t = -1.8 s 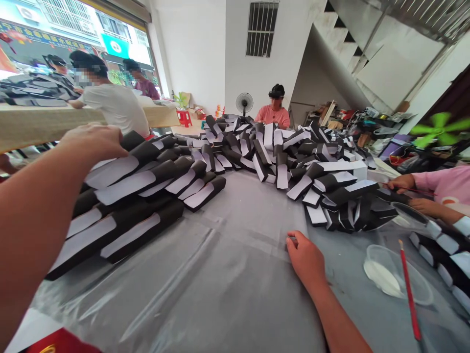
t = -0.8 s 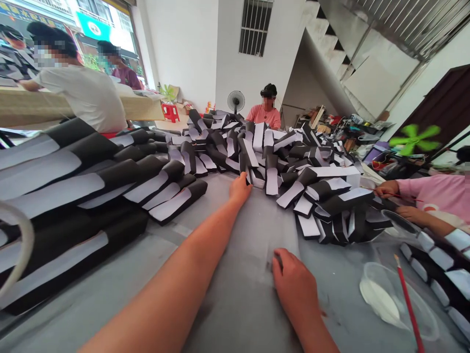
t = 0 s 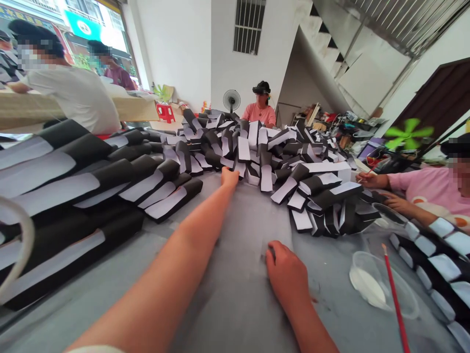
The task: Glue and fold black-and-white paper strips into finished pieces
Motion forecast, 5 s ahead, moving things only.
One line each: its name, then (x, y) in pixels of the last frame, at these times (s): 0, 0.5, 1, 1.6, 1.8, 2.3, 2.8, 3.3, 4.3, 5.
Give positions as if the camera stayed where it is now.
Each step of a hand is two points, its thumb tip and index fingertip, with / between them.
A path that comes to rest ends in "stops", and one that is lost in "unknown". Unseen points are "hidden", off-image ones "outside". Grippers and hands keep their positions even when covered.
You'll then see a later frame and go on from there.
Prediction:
black-and-white paper shoe: (239, 171) (231, 196) (252, 231) (252, 231) (254, 234) (274, 248) (278, 248) (269, 253) stops
black-and-white paper shoe: (244, 146) (244, 146) (244, 146) (258, 206) (246, 206) (231, 250) (237, 238) (243, 254) (247, 257) (243, 259)
left hand: (238, 173)/(231, 166) (234, 199)/(228, 199) (230, 226)/(231, 218) (250, 195)/(258, 199) (241, 193)/(248, 197) (249, 229)/(250, 238) (233, 240)/(231, 219) (237, 247)/(246, 229) (251, 290)/(260, 262) (246, 291)/(249, 282)
right hand: (271, 251)/(267, 249) (271, 250)/(267, 250) (273, 250)/(270, 242) (258, 259)/(247, 233) (252, 261)/(247, 236) (285, 250)/(277, 257) (284, 246)/(280, 238) (277, 261)/(274, 245) (262, 285)/(260, 266) (261, 287)/(255, 285)

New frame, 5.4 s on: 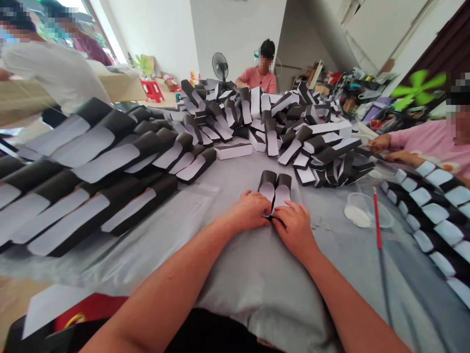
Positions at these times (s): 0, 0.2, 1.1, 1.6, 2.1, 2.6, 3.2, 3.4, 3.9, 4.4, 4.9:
black-and-white paper shoe: (282, 195) (282, 194) (281, 195) (280, 195) (279, 195) (279, 202) (278, 202) (280, 202) (288, 200) stops
black-and-white paper shoe: (266, 192) (266, 192) (264, 192) (263, 192) (263, 192) (262, 192) (263, 192) (263, 192) (254, 189) (257, 187) (262, 183)
left hand: (266, 222)/(268, 217) (266, 222)/(269, 212) (269, 224)/(272, 215) (270, 224)/(272, 215) (270, 224)/(270, 216) (274, 218)/(274, 206) (270, 204)/(273, 200) (269, 204)/(271, 198) (280, 205)/(277, 187) (267, 201)/(264, 190) (251, 194)/(258, 180)
right hand: (276, 217)/(270, 218) (277, 218)/(270, 219) (276, 222)/(269, 222) (277, 223)/(269, 223) (277, 223)/(268, 221) (289, 208)/(288, 202) (286, 209)/(284, 202) (290, 210)/(286, 201) (294, 211)/(292, 197) (299, 210)/(298, 197) (298, 206)/(299, 199)

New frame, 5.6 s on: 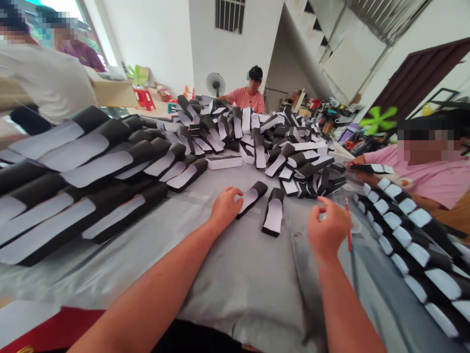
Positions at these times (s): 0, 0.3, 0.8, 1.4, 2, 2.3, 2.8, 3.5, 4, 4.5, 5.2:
black-and-white paper shoe: (250, 199) (251, 198) (253, 197) (253, 195) (253, 189) (251, 189) (252, 188) (235, 168) (224, 155) stops
black-and-white paper shoe: (225, 163) (225, 163) (225, 163) (225, 163) (225, 163) (225, 163) (225, 163) (230, 161) (246, 173) (254, 202) (250, 201)
red glue brush: (349, 226) (349, 214) (346, 212) (360, 199) (345, 198) (341, 211) (321, 206) (315, 207) (309, 209) (298, 210) (297, 211)
left hand: (240, 199)/(244, 196) (239, 199)/(243, 196) (249, 209)/(249, 205) (242, 207)/(246, 207) (242, 200)/(246, 202) (242, 199)/(245, 199) (235, 196)/(243, 195) (217, 162)/(217, 153) (229, 177)/(237, 172) (216, 188)/(227, 181) (257, 205)/(241, 179)
right hand: (317, 208)/(316, 198) (355, 217)/(354, 211) (342, 220)/(341, 219) (355, 217)/(348, 210) (333, 211)/(330, 200) (334, 209)/(331, 205) (311, 210)/(306, 204) (307, 210)/(303, 203) (304, 211)/(297, 206) (293, 213)/(286, 208) (288, 213)/(285, 208)

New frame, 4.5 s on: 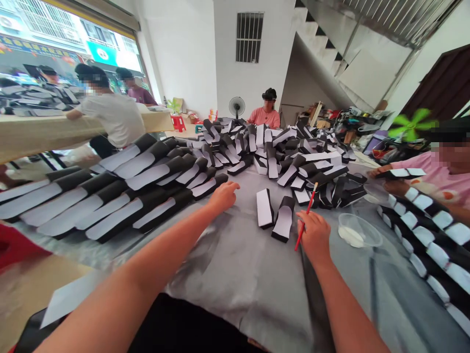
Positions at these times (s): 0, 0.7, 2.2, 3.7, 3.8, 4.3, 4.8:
black-and-white paper shoe: (264, 208) (260, 206) (254, 199) (257, 192) stops
left hand: (230, 194)/(240, 189) (267, 210)/(253, 186) (251, 211)/(260, 205) (256, 204)/(253, 193) stops

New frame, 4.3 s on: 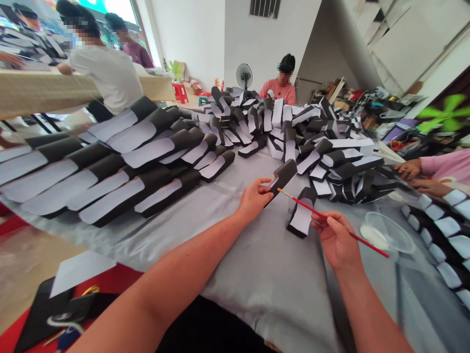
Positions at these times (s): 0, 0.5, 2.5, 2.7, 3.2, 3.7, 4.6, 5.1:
red glue brush: (333, 223) (329, 222) (397, 232) (392, 233) (384, 235) stops
left hand: (274, 196)/(273, 181) (274, 196)/(273, 182) (270, 194)/(274, 181) (266, 191)/(271, 179) (263, 192)/(270, 179) (263, 194)/(271, 182) stops
right hand: (325, 217)/(327, 216) (323, 217)/(324, 216) (395, 229)/(388, 225) (395, 233)/(383, 223) (395, 235)/(379, 224) (378, 228)/(372, 225) (382, 225)/(380, 226) (376, 225)/(373, 225)

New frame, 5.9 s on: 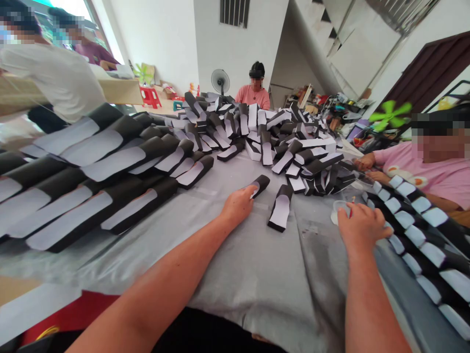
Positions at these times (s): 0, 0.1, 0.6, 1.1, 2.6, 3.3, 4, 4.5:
black-and-white paper shoe: (281, 208) (281, 208) (281, 206) (277, 200) (273, 198) (273, 200) (271, 210) (270, 212)
black-and-white paper shoe: (257, 188) (257, 188) (253, 192) (259, 195) (259, 195) (256, 196) (260, 199) (260, 200)
red glue brush: (351, 208) (351, 210) (351, 220) stops
left hand: (249, 200)/(258, 188) (250, 198)/(257, 187) (238, 193)/(241, 188) (259, 213)/(261, 200) (262, 221)/(270, 207) (265, 216)/(261, 222) (260, 219)/(256, 221) (259, 223)/(255, 224)
right hand: (344, 207)/(344, 203) (343, 206)/(341, 203) (270, 222)/(271, 215) (272, 220)/(266, 215) (273, 221)/(259, 215) (272, 225)/(258, 221) (287, 208)/(286, 201) (282, 210)/(280, 202)

